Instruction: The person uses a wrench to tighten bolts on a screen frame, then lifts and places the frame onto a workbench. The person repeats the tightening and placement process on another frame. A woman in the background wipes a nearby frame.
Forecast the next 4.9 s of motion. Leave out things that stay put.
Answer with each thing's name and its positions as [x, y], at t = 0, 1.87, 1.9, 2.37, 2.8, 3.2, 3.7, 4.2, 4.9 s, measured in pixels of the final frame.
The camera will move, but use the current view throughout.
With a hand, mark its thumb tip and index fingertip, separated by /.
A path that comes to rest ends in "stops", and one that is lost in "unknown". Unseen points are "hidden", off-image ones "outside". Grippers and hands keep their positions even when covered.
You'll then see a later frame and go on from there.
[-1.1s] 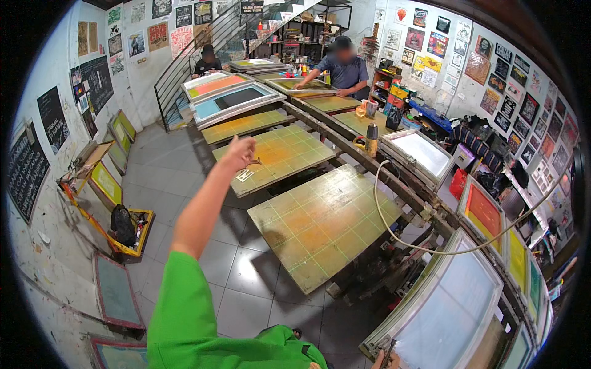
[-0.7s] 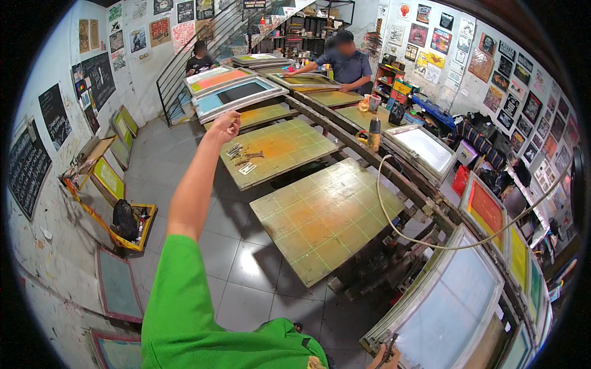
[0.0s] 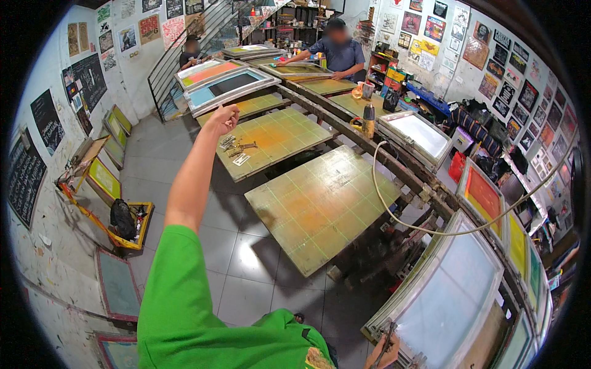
T-shaped socket wrench: [385, 346] [375, 347] [374, 348] [375, 343] [377, 343] [379, 342] [382, 343] [381, 348] outside
left hand: [239, 109]/[237, 110] [375, 333]/[376, 325] [375, 333]/[375, 325] [377, 330]/[377, 325] [375, 331]/[378, 325] [376, 332]/[381, 322] [378, 331]/[378, 324] [379, 333]/[378, 325] [388, 332]/[392, 330]
right hand: [384, 335]/[389, 333] [378, 336]/[384, 339] [376, 335]/[382, 337] [376, 333]/[383, 335] [380, 333]/[388, 334] [381, 332]/[389, 334] [383, 333]/[390, 335] [382, 336]/[388, 340] [406, 367]/[398, 362]

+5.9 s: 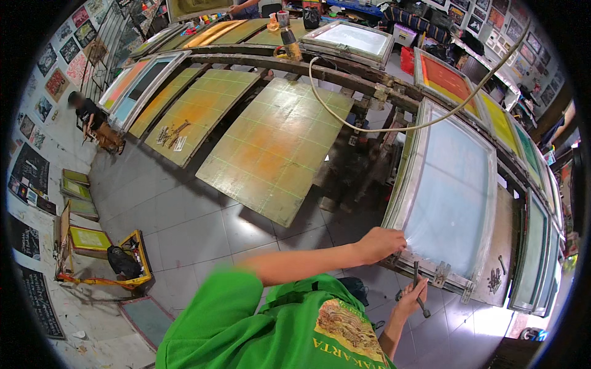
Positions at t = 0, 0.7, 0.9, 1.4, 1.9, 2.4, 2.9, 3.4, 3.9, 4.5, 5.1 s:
T-shaped socket wrench: [417, 288] [419, 299] [435, 309] [458, 286] [451, 287] [443, 287] stops
left hand: [399, 250]/[400, 249] [239, 156]/[238, 152] [244, 157]/[241, 155] [405, 239]/[408, 229] [433, 286]/[440, 269] [425, 280]/[436, 273] [433, 280]/[434, 273] stops
right hand: [426, 281]/[416, 276] [414, 287]/[421, 282] [434, 301]/[438, 298] [447, 287]/[450, 286] [441, 290]/[445, 292] [435, 283]/[446, 277] [437, 279]/[442, 274] [437, 279]/[441, 276] [438, 280]/[444, 278] [436, 280]/[443, 276] [439, 277]/[445, 274]

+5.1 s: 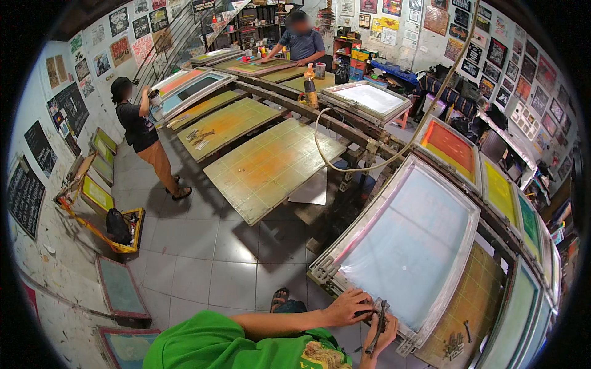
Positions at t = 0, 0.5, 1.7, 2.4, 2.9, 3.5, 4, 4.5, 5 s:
T-shaped socket wrench: [380, 327] [378, 328] [381, 330] [379, 329] [379, 326] [375, 326] [362, 329] [402, 358] [426, 350]
left hand: [370, 317]/[373, 307] [369, 316]/[372, 306] [371, 316]/[373, 305] [374, 314]/[370, 306] [370, 315]/[371, 308] [361, 304]/[364, 311] [299, 269]/[302, 269] [242, 180]/[241, 176] [254, 169]/[250, 163]
right hand: [378, 317]/[385, 315] [377, 319]/[382, 315] [377, 321]/[383, 317] [378, 319]/[383, 316] [376, 317]/[383, 314] [366, 315]/[371, 313] [353, 314]/[358, 314] [394, 347]/[399, 344] [416, 349]/[418, 355]

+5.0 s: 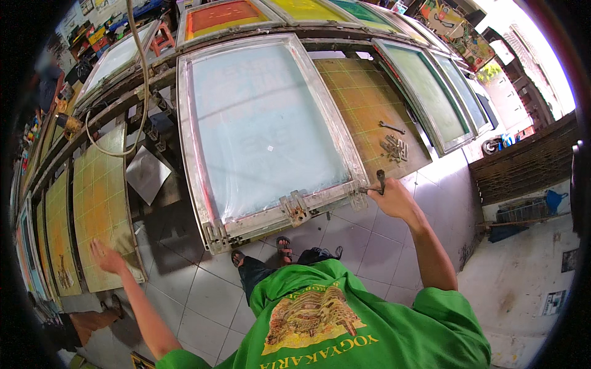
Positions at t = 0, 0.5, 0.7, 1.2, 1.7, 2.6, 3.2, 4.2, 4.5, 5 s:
T-shaped socket wrench: [380, 184] [376, 179] [394, 198] [368, 176] [380, 211] [369, 207] [371, 204] [369, 198] stops
left hand: [99, 239]/[93, 239] [269, 208]/[265, 200] [268, 207]/[263, 200] [272, 212]/[266, 206] [287, 198]/[283, 194] [353, 197]/[343, 192] stops
right hand: [371, 193]/[378, 192] [376, 191]/[382, 190] [379, 186]/[382, 182] [362, 190]/[371, 196] [365, 197]/[370, 193] [359, 191]/[366, 191] [358, 194]/[364, 193] [358, 192]/[366, 191] stops

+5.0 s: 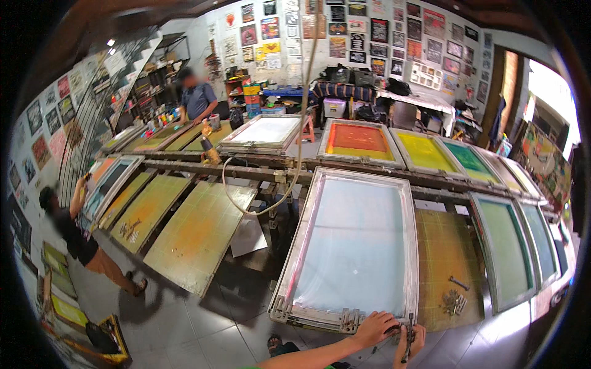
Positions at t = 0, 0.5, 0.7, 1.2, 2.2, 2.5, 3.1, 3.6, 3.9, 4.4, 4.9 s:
T-shaped socket wrench: [408, 338] [412, 333] [411, 331] [412, 332] [414, 329] [412, 323] [412, 323] [409, 328] [414, 328] [413, 331] [417, 335]
right hand: [407, 328]/[412, 328] [405, 324]/[411, 322] [404, 323]/[410, 322] [403, 323]/[408, 322] [404, 319]/[408, 318] [403, 315]/[407, 314] [401, 313]/[405, 312] [404, 317]/[407, 315] [405, 320]/[408, 318] [407, 323]/[409, 322] [411, 325]/[414, 324]

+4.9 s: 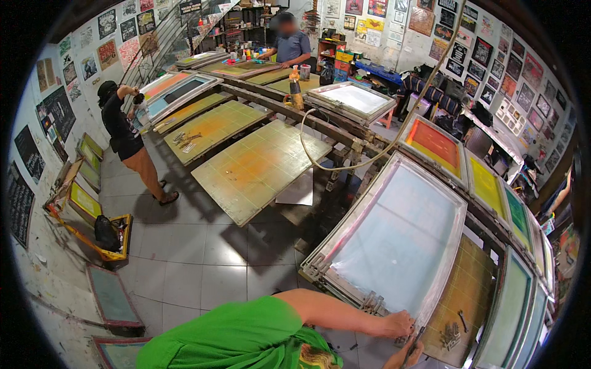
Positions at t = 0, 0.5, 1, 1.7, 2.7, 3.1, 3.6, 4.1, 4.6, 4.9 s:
T-shaped socket wrench: [413, 346] [417, 343] hidden hidden [364, 338] [341, 341] [381, 353] outside [397, 357] [353, 344]
slotted metal clamp bracket: hidden hidden hidden hidden [404, 335] [404, 335] [404, 335] [404, 335] [410, 333] [359, 315]
left hand: [404, 331]/[406, 329] [407, 337]/[405, 330] [407, 338]/[410, 331] [403, 335]/[408, 329] [345, 328]/[349, 335] [324, 327]/[326, 333] [250, 215]/[254, 215] [232, 178]/[229, 177] [245, 202]/[242, 199] [340, 297]/[344, 304]
right hand: [414, 334]/[415, 335] [412, 333]/[414, 334] [407, 330]/[410, 332] [403, 329]/[406, 331] [352, 329]/[357, 329] [325, 332]/[331, 330] [381, 339]/[380, 342] [406, 357]/[395, 359] [402, 342]/[394, 348] [366, 317]/[357, 322]

